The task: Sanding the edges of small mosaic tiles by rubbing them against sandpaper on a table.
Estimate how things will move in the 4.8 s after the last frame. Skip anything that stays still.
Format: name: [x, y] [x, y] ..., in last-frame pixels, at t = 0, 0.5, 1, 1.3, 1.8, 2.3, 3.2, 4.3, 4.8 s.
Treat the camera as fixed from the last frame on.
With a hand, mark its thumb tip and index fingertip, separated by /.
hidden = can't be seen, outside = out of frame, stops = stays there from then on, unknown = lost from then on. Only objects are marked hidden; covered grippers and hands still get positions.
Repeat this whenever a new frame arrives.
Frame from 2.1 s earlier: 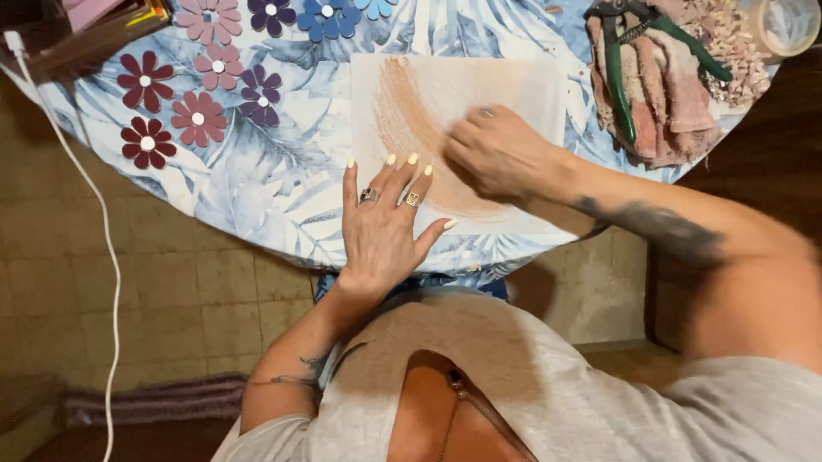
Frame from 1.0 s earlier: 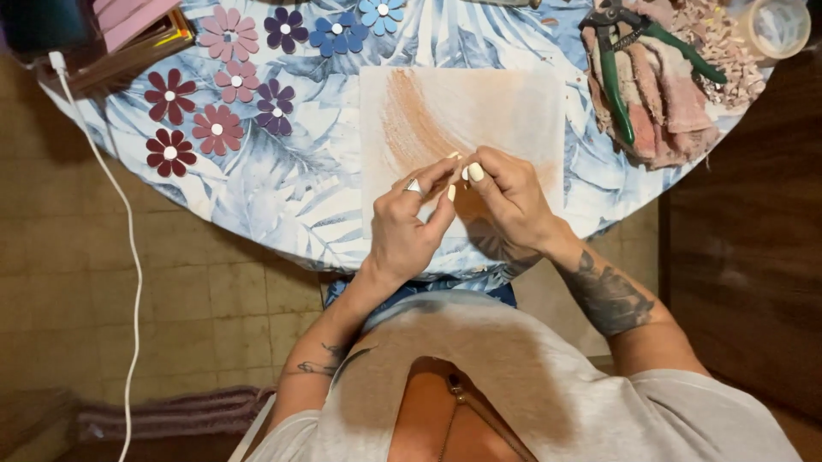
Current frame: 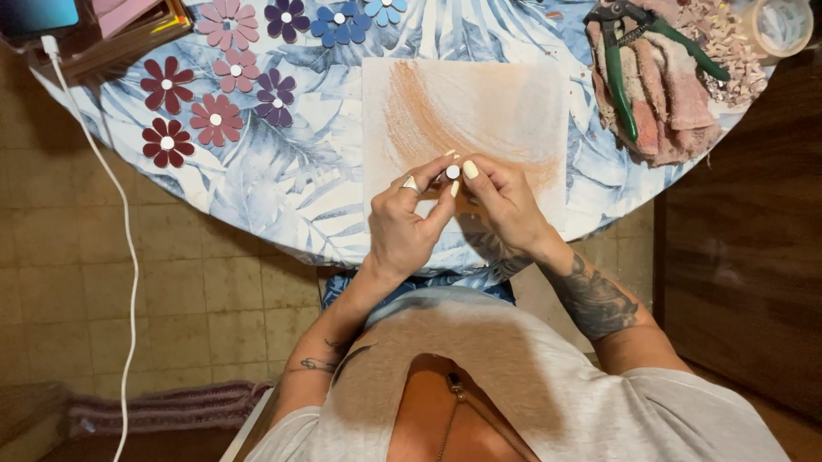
small round white tile: [452, 171] [451, 178] [445, 186] [443, 183] [439, 178] [436, 173] [440, 175] hidden hidden
left hand: [451, 187]/[451, 155] [452, 191]/[450, 156] [445, 194]/[448, 174] [430, 219]/[425, 187] [440, 226]/[426, 189] [436, 188]/[431, 164] [435, 187]/[442, 158] [424, 224]/[415, 209] [424, 226]/[420, 198]
right hand: [463, 164]/[444, 189] [457, 168]/[449, 187] [445, 179]/[435, 192] [418, 156]/[424, 148] [482, 200]/[488, 189] [439, 173]/[443, 197] [440, 168]/[443, 192] [393, 122]/[408, 135] [451, 204]/[457, 194]

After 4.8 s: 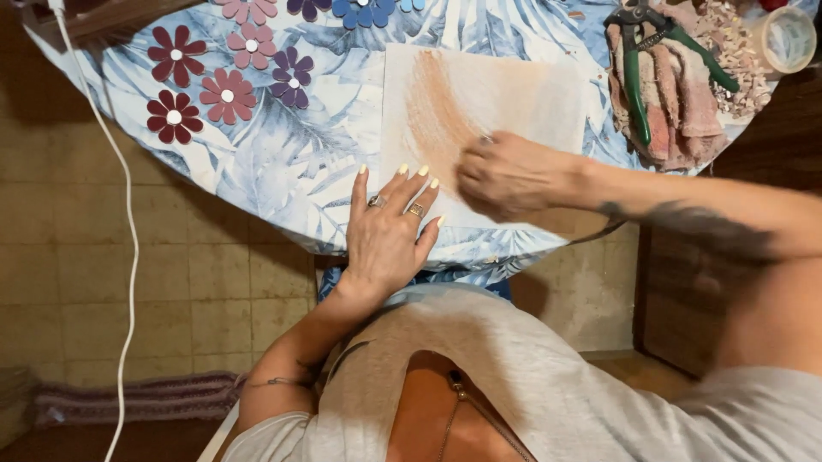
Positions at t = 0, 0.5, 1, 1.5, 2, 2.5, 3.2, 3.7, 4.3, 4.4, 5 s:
small round white tile: hidden [462, 163] [458, 160] [462, 165] [464, 168] hidden hidden hidden [478, 159] stops
left hand: [439, 217]/[436, 189] [452, 193]/[447, 155] [451, 187]/[450, 154] [449, 181]/[454, 153] [456, 182]/[462, 162] [448, 212]/[437, 174] [458, 226]/[438, 175] [459, 229]/[437, 177] [459, 178]/[470, 143] [462, 175]/[476, 143] [474, 168]/[473, 141]
right hand: [466, 197]/[473, 187] [464, 162]/[474, 178] [459, 156]/[465, 179] [464, 162]/[468, 183] [467, 164]/[468, 180] [433, 159]/[444, 154] [443, 158]/[453, 159] [538, 191]/[538, 181] [483, 154]/[472, 173] [484, 151]/[473, 170] [493, 161]/[472, 170]

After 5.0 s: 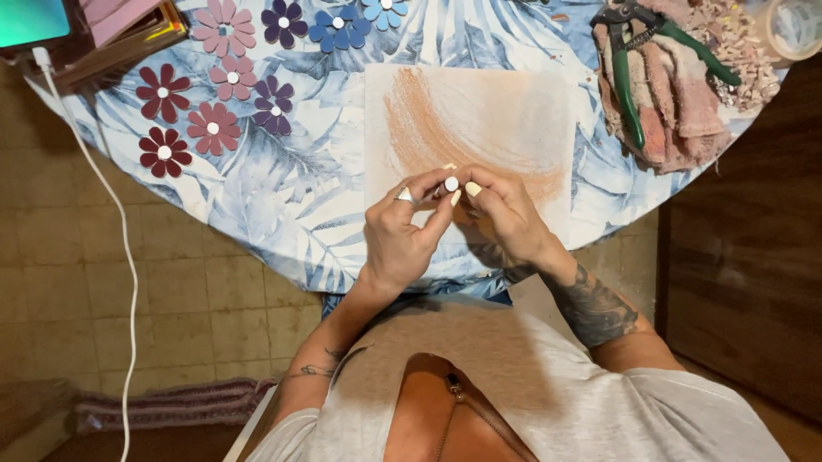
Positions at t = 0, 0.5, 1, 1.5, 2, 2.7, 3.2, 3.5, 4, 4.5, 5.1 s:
small round white tile: [451, 184] [384, 154] [258, 38] [208, 25] [212, 27] [212, 27] [212, 27] [209, 26] [208, 27] [217, 37] [217, 37]
left hand: [450, 196]/[447, 170] [382, 190]/[367, 159] [331, 186]/[327, 164] [341, 193]/[329, 165] [342, 189]/[333, 163] stops
right hand: [468, 189]/[448, 199] [390, 160]/[385, 154] [261, 43]/[260, 29] [213, 23]/[207, 12] [228, 21]/[219, 6] [239, 47]/[228, 30] [240, 45]/[231, 32] [229, 38]/[207, 23] [228, 36]/[213, 23] [234, 47]/[224, 30] [241, 53]/[234, 32]

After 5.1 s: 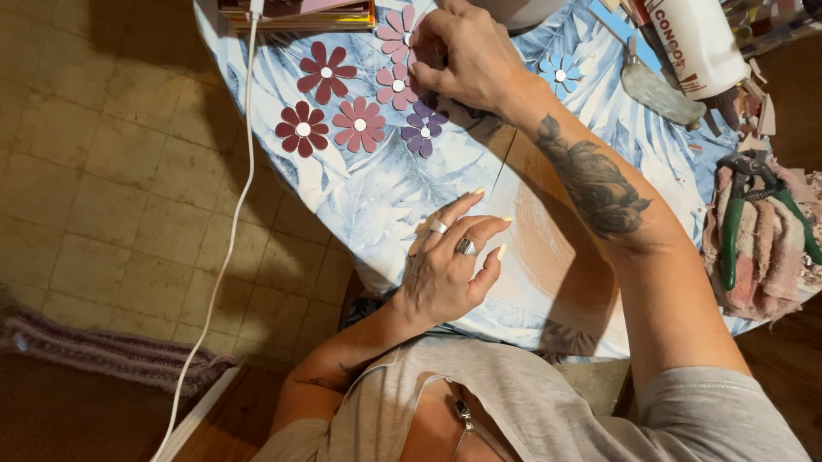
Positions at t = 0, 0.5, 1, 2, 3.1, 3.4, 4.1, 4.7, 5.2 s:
pink petal-shaped tile: hidden [462, 97] [575, 250] [599, 287] [599, 287] hidden hidden hidden hidden
left hand: [494, 245]/[503, 224] [480, 244]/[491, 218] [573, 241]/[565, 254] [596, 295]/[575, 299] [586, 295]/[594, 272] [579, 300]/[586, 274] [533, 345]/[549, 301] stops
right hand: [420, 69]/[423, 48] [462, 97]/[472, 82] [567, 246]/[589, 228] [600, 273]/[582, 292] [599, 278]/[588, 296] [590, 279]/[581, 288] [509, 169]/[521, 174] [510, 184]/[514, 179] [568, 261]/[568, 257]

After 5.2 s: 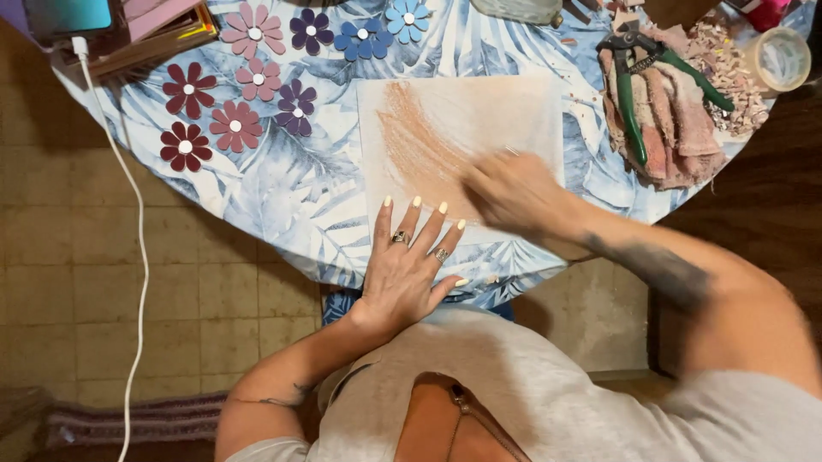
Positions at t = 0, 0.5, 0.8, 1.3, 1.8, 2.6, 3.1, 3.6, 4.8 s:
pink petal-shaped tile: hidden hidden [499, 187] [484, 187] [481, 190] [478, 193] [473, 189] [474, 198] hidden
left hand: [464, 276]/[461, 226] [464, 280]/[462, 229] [462, 222]/[459, 183] [466, 207]/[475, 178] [456, 259]/[454, 214] [468, 212]/[466, 176] [466, 198]/[464, 194] [469, 205]/[466, 203] [474, 281]/[470, 221]
right hand: [467, 185]/[469, 182] [560, 215]/[557, 208] [507, 186]/[504, 200] [486, 182]/[498, 207] [393, 127]/[413, 137] [484, 193]/[493, 212] [478, 176]/[478, 195] [475, 184]/[477, 205] [507, 211]/[508, 203]

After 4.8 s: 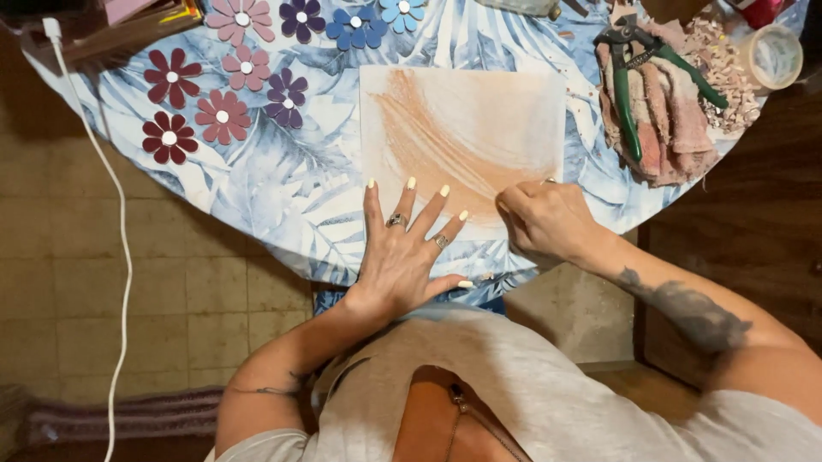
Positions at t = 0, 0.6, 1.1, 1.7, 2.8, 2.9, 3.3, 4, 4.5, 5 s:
pink petal-shaped tile: hidden hidden hidden hidden [474, 189] [473, 189] [456, 214] hidden hidden [472, 170]
left hand: [467, 278]/[464, 216] [471, 295]/[463, 219] [469, 294]/[463, 219] [463, 293]/[463, 221] [462, 211]/[465, 179] [464, 211]/[464, 183] [457, 222]/[452, 214] [458, 272]/[449, 221] [457, 275]/[449, 221] [462, 217]/[449, 165]
right hand: [501, 206]/[502, 198] [511, 213]/[516, 207] [499, 197]/[502, 194] [514, 208]/[502, 197] [478, 176]/[475, 201] [478, 177]/[474, 201] [459, 209]/[467, 217] [498, 185]/[504, 184] [419, 172]/[432, 169] [482, 164]/[472, 178]

